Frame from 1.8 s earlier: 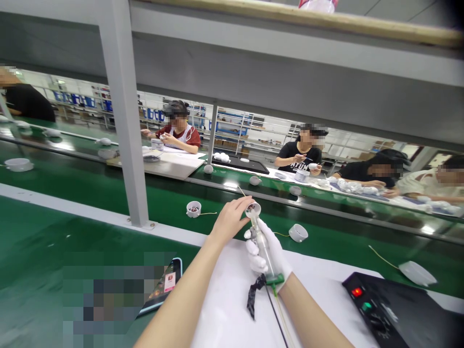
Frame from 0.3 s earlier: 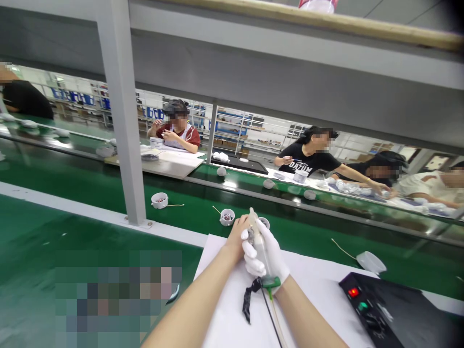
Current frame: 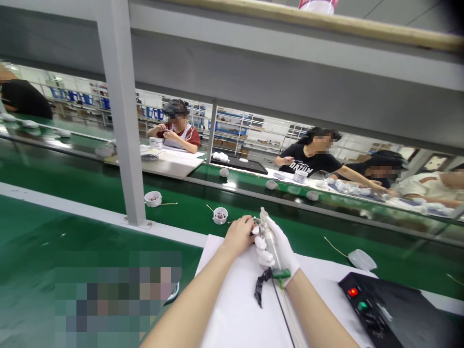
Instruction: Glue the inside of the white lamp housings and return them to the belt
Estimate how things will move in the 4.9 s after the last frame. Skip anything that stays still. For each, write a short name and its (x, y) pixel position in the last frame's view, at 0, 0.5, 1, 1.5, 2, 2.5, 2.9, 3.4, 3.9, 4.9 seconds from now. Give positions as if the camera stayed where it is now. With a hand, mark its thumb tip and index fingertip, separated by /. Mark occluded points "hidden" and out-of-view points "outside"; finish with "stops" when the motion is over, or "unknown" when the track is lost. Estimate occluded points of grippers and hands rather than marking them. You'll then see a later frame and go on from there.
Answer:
white round lamp housing: (255, 226) (250, 212) stops
left hand: (254, 233)/(256, 228) (254, 220)/(250, 204) stops
right hand: (258, 223)/(250, 233) (256, 225)/(249, 235) (252, 225)/(244, 241) (248, 229)/(243, 241) (247, 230)/(242, 242) (248, 229)/(242, 241) stops

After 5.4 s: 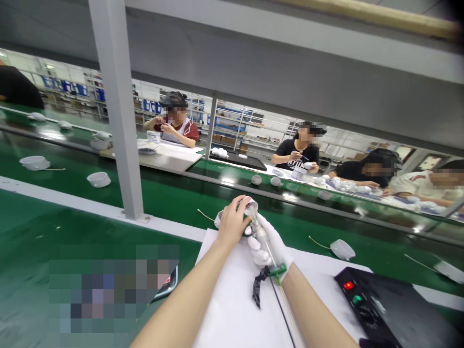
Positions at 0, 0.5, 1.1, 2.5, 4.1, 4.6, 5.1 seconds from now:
white round lamp housing: (251, 208) (251, 206) (252, 208) (182, 202) stops
white round lamp housing: (220, 220) (220, 220) (220, 220) (169, 204) (226, 224) (226, 226) (220, 227)
left hand: (248, 215)/(250, 200) (249, 213)/(249, 199) (248, 213)/(251, 200) (174, 209)/(172, 201) (223, 231)/(228, 213) stops
right hand: (250, 223)/(244, 235) (248, 224)/(243, 235) (249, 222)/(244, 235) (262, 216)/(253, 231) unknown

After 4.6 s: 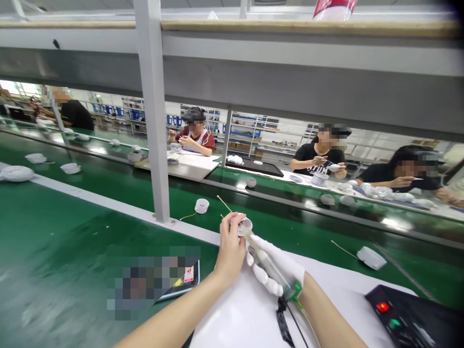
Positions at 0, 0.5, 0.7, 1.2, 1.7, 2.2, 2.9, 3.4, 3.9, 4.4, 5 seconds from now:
glue dispenser syringe with green clip: hidden hidden (276, 261) (283, 250) (284, 248) (278, 254) (283, 252) (278, 262) (267, 277) stops
white round lamp housing: (244, 227) (241, 227) (240, 229) (255, 234) (256, 226) (191, 214) stops
white round lamp housing: (219, 221) (219, 221) (219, 221) (219, 221) (219, 221) (196, 212) (246, 245) (233, 242) (231, 238) stops
left hand: (240, 236)/(246, 218) (240, 236)/(244, 217) (246, 236)/(245, 219) (254, 240)/(252, 225) (247, 235)/(240, 209) (200, 219)/(198, 203) (254, 255)/(247, 231) (238, 251)/(233, 232) (229, 252)/(234, 231) stops

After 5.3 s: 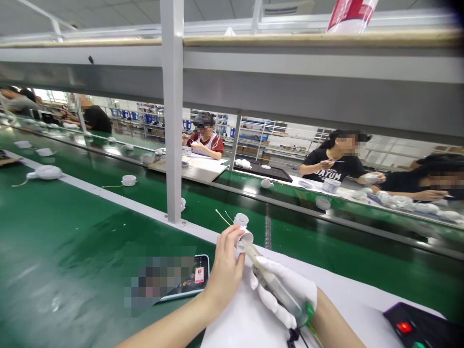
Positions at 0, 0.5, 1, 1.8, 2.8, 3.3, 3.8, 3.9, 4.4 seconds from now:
glue dispenser syringe with green clip: (277, 283) (282, 275) (282, 274) (284, 273) (279, 281) (269, 289) stops
white round lamp housing: (244, 241) (243, 241) (244, 241) (163, 196) stops
white round lamp housing: (241, 220) (241, 220) (241, 220) (241, 220) (221, 223) (231, 242) (232, 246) stops
left hand: (237, 253)/(245, 233) (245, 252)/(243, 231) (244, 250)/(241, 231) (250, 237)/(243, 211) (223, 230)/(220, 212) (220, 249)/(233, 234) (220, 251)/(235, 239) stops
right hand: (256, 268)/(251, 284) (266, 250)/(257, 279) (267, 250)/(256, 271) (272, 248)/(264, 273) (263, 255)/(251, 270) (251, 267)/(246, 292) (248, 261)/(242, 292) (248, 261)/(243, 290) (248, 262)/(245, 285)

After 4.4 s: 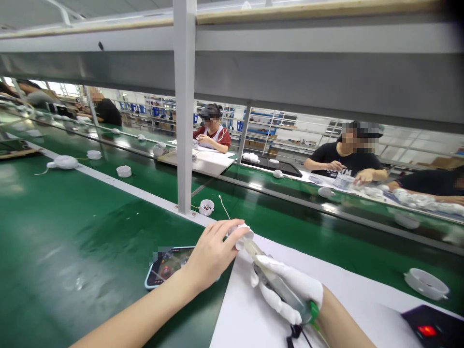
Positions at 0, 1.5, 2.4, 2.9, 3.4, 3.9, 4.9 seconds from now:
glue dispenser syringe with green clip: (279, 282) (285, 276) (297, 256) (327, 244) (323, 254) (291, 274) (283, 279)
white round lamp housing: (244, 237) (242, 237) (255, 213) (233, 209) stops
white round lamp housing: (426, 283) (426, 283) (426, 283) (354, 249) (309, 228) (262, 251) (258, 237)
left hand: (232, 241)/(248, 231) (240, 248)/(243, 228) (263, 220)/(258, 210) unknown
right hand: (259, 253)/(255, 276) (269, 258)/(262, 281) (281, 239)/(272, 253) (326, 223)/(302, 239) (316, 232)/(306, 254) (279, 250)/(268, 269) (265, 265)/(258, 282)

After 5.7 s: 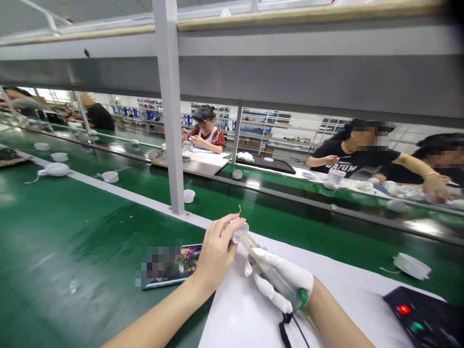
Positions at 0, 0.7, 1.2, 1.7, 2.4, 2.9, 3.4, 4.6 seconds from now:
glue dispenser syringe with green clip: (271, 272) (273, 270) (283, 258) (284, 255) (295, 241) (310, 235) (305, 246) (277, 267)
white round lamp housing: (240, 232) (240, 231) (242, 234) (245, 237) (230, 214) (224, 205) stops
white round lamp housing: (412, 266) (412, 266) (412, 266) (412, 266) (412, 266) (347, 227) hidden (232, 218)
left hand: (229, 239)/(245, 222) (228, 242)/(243, 221) (242, 243)/(243, 222) (249, 248)/(244, 226) (262, 218)/(261, 200) (311, 245)/(318, 247) (291, 241)/(289, 229) (244, 237)/(247, 217)
right hand: (253, 257)/(248, 276) (257, 253)/(250, 273) (273, 236)/(259, 240) (273, 230)/(262, 249) (290, 221)/(281, 235) (308, 218)/(293, 230) (299, 227)/(291, 246) (257, 253)/(253, 268)

